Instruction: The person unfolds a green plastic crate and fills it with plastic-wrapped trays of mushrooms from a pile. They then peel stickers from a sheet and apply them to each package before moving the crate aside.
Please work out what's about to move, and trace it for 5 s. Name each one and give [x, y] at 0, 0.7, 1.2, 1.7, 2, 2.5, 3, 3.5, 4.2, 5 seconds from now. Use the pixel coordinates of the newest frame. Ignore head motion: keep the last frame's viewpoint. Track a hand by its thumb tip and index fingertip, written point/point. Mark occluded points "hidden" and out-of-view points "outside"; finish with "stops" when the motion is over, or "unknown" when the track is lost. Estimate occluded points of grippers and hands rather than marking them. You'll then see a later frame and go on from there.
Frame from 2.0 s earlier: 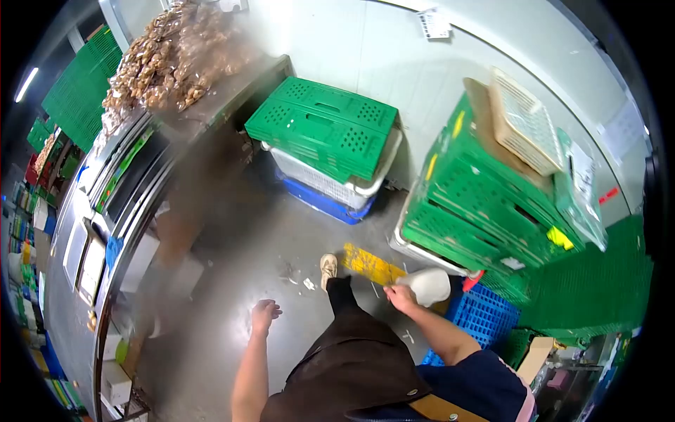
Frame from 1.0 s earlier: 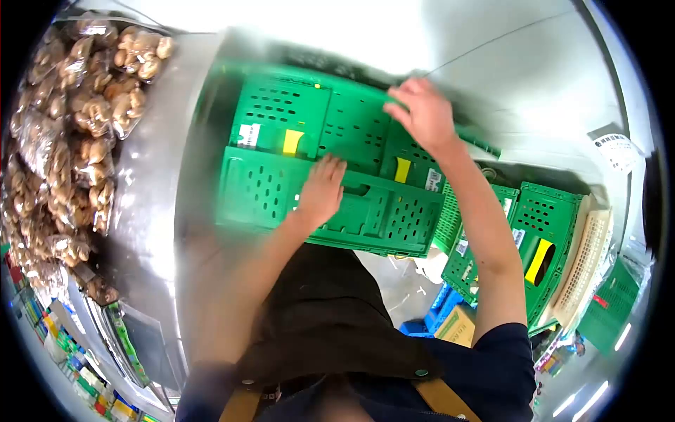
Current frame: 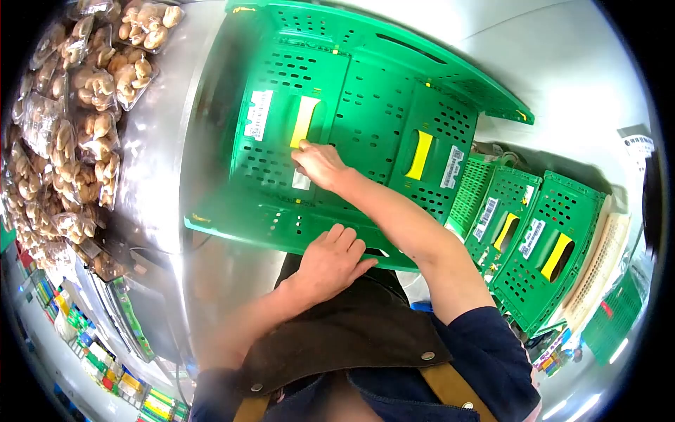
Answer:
green folding plastic crate: [353, 137] [398, 152] [363, 143] [359, 135] [378, 142] [355, 135] stops
left hand: [369, 262]/[355, 254] [381, 258]/[373, 238] [322, 189]/[341, 173] [329, 189]/[320, 174] [248, 148]/[249, 127] [214, 130]/[219, 106] [21, 171]/[21, 174] unknown

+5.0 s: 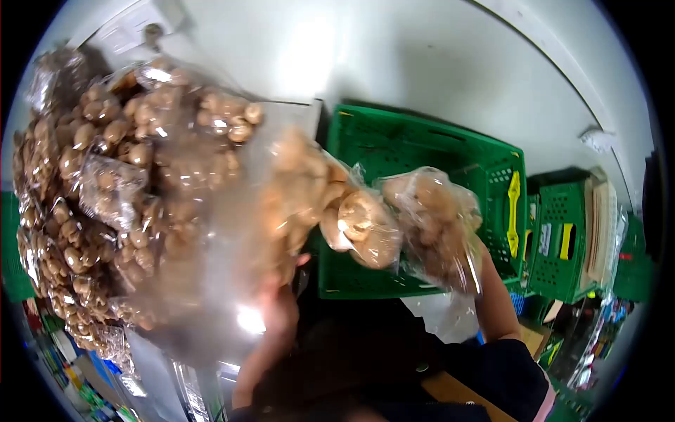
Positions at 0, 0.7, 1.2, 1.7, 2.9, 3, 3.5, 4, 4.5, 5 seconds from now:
wrapped mushroom tray: [290, 190] [374, 165] [363, 169] [354, 170] [343, 170] [339, 170] [344, 168] [361, 167] stops
wrapped mushroom tray: hidden [387, 238] [387, 238] [387, 238] [414, 178] [406, 169] [394, 170] stops
wrapped mushroom tray: hidden [274, 273] [274, 273] [274, 273] [274, 273] [274, 273] [274, 273] [251, 268] [435, 176] [429, 174]
wrapped mushroom tray: [432, 227] [449, 180] [443, 181] [432, 179] [454, 184] stops
wrapped mushroom tray: [364, 227] [479, 197] stops
left hand: [265, 270]/[253, 241] [369, 200]/[379, 181] [370, 193]/[370, 171] [347, 181]/[352, 175] [339, 190]/[341, 183] [334, 192]/[336, 185] [338, 190]/[338, 192] [223, 266]/[227, 257] [441, 183]/[422, 162] [454, 215]/[471, 195]
right hand: [436, 233]/[422, 209] [458, 197]/[477, 174] [438, 200]/[436, 178] [460, 163]/[456, 160] [425, 221]/[427, 203] [418, 210]/[425, 184] [393, 188]/[406, 163] [405, 231]/[401, 217] [447, 175]/[451, 173] [475, 221]/[478, 193]

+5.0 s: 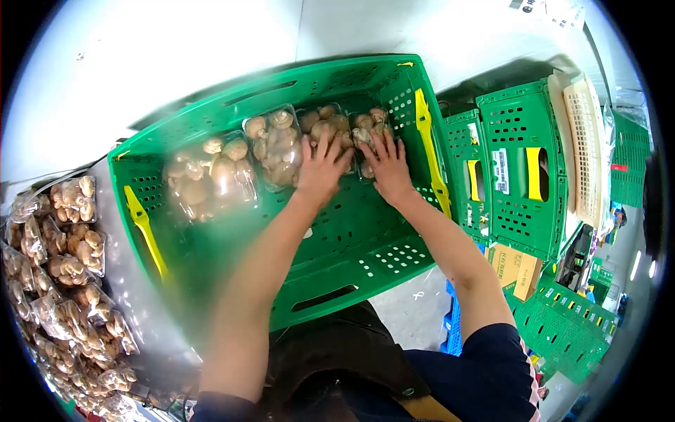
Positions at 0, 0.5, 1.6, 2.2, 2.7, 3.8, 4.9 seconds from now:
wrapped mushroom tray: [372, 139] [364, 125] [369, 128] stops
wrapped mushroom tray: hidden hidden hidden hidden [46, 321] [118, 317] [216, 267]
wrapped mushroom tray: hidden hidden hidden hidden hidden [189, 300] [256, 232]
wrapped mushroom tray: hidden hidden hidden [59, 298] [81, 258] [182, 276] [378, 207]
left hand: [336, 184]/[352, 150] [318, 172]/[318, 134] [262, 209]/[244, 171] [115, 276]/[81, 265] [62, 325]/[59, 326] [143, 345]/[125, 313] [218, 277]/[205, 263]
right hand: [378, 178]/[365, 142] [358, 166]/[351, 126] [284, 191]/[263, 151] [178, 206]/[161, 183] [81, 232]/[94, 226] [208, 305]/[201, 262] [383, 218]/[386, 184]

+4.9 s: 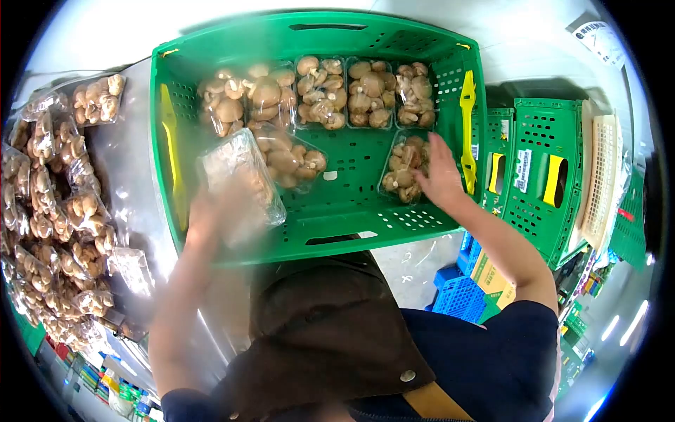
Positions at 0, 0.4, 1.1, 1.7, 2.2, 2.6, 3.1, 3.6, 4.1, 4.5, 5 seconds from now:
wrapped mushroom tray: [241, 181] [223, 189] [232, 183] stops
wrapped mushroom tray: [289, 159] [289, 159] [290, 176] [279, 175] stops
wrapped mushroom tray: [407, 167] [416, 155] stops
wrapped mushroom tray: [132, 272] [132, 272] [132, 272] [132, 272] [114, 258] [118, 274] [162, 210] [330, 172] [328, 175] [325, 179] [334, 169]
wrapped mushroom tray: [98, 100] [98, 100] [98, 100] [98, 100] [97, 103] [102, 120] [365, 154] [376, 164] [380, 170] stops
left hand: [239, 192]/[225, 179] [218, 186]/[210, 182] [232, 196]/[237, 173] [187, 218]/[175, 195] [143, 274]/[115, 268] [127, 283]/[117, 279] [137, 237]/[138, 222] [315, 161]/[300, 163] [318, 196]/[338, 161] [322, 182]/[328, 160] [126, 235]/[146, 250]
right hand: [412, 177]/[422, 145] [385, 196]/[380, 173] [304, 195]/[312, 183] [308, 187]/[316, 180] [97, 95]/[111, 70] [98, 139]/[116, 122] [376, 191]/[379, 167] [390, 191]/[401, 181] [385, 192]/[366, 160] [363, 192]/[343, 159] [561, 154]/[561, 160]

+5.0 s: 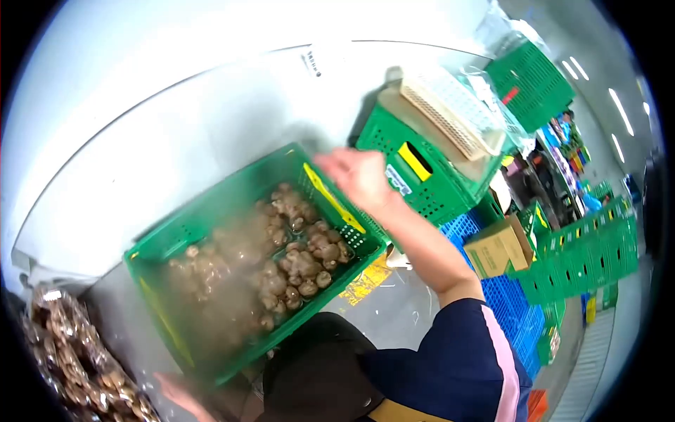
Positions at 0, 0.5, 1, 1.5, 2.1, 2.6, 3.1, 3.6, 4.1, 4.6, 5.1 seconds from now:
sheet of green and white stickers: hidden [468, 108] [463, 118] [341, 177] [266, 365] [293, 363] [317, 326] [311, 317] [296, 317] [274, 318] [265, 327]
left hand: [153, 374]/[172, 384] [183, 318]/[169, 312] [230, 292]/[220, 284] [275, 266]/[249, 236] [242, 375]/[217, 363] [273, 378]/[266, 374] [270, 333]/[272, 335] [271, 307]/[273, 313] [252, 305]/[257, 308] [236, 309]/[238, 313] [230, 321]/[232, 325]
right hand: [322, 166]/[332, 166] [475, 118]/[485, 115] [466, 129]/[478, 128] [361, 208]/[355, 183] [284, 351]/[261, 331] [313, 344]/[307, 340] [316, 299]/[316, 296] [283, 295]/[286, 287] [255, 198]/[258, 198] [273, 192]/[273, 185] [230, 226]/[217, 225]

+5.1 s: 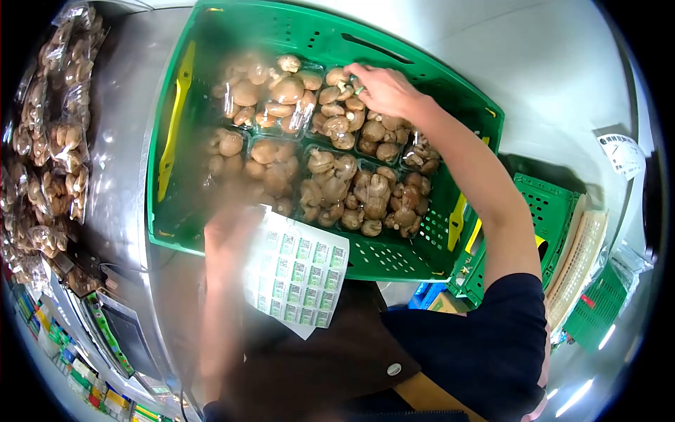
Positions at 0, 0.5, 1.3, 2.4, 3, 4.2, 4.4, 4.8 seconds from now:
sheet of green and white stickers: [296, 271] [251, 267] [235, 276] [242, 268] [276, 282] [302, 304] [301, 303] [289, 299]
left hand: [257, 213]/[254, 219] [211, 215]/[210, 220] [199, 224]/[206, 234] [211, 263]/[186, 229] [224, 258]/[224, 262] [271, 263]/[273, 257] [268, 262]/[272, 257] [253, 262]/[254, 254]
right hand: [365, 91]/[351, 73] [295, 71]/[282, 62] [214, 231]/[207, 215] [263, 250]/[258, 219] [297, 254]/[300, 248] [417, 182]/[425, 176] [389, 177]/[394, 167] [338, 169]/[326, 154]

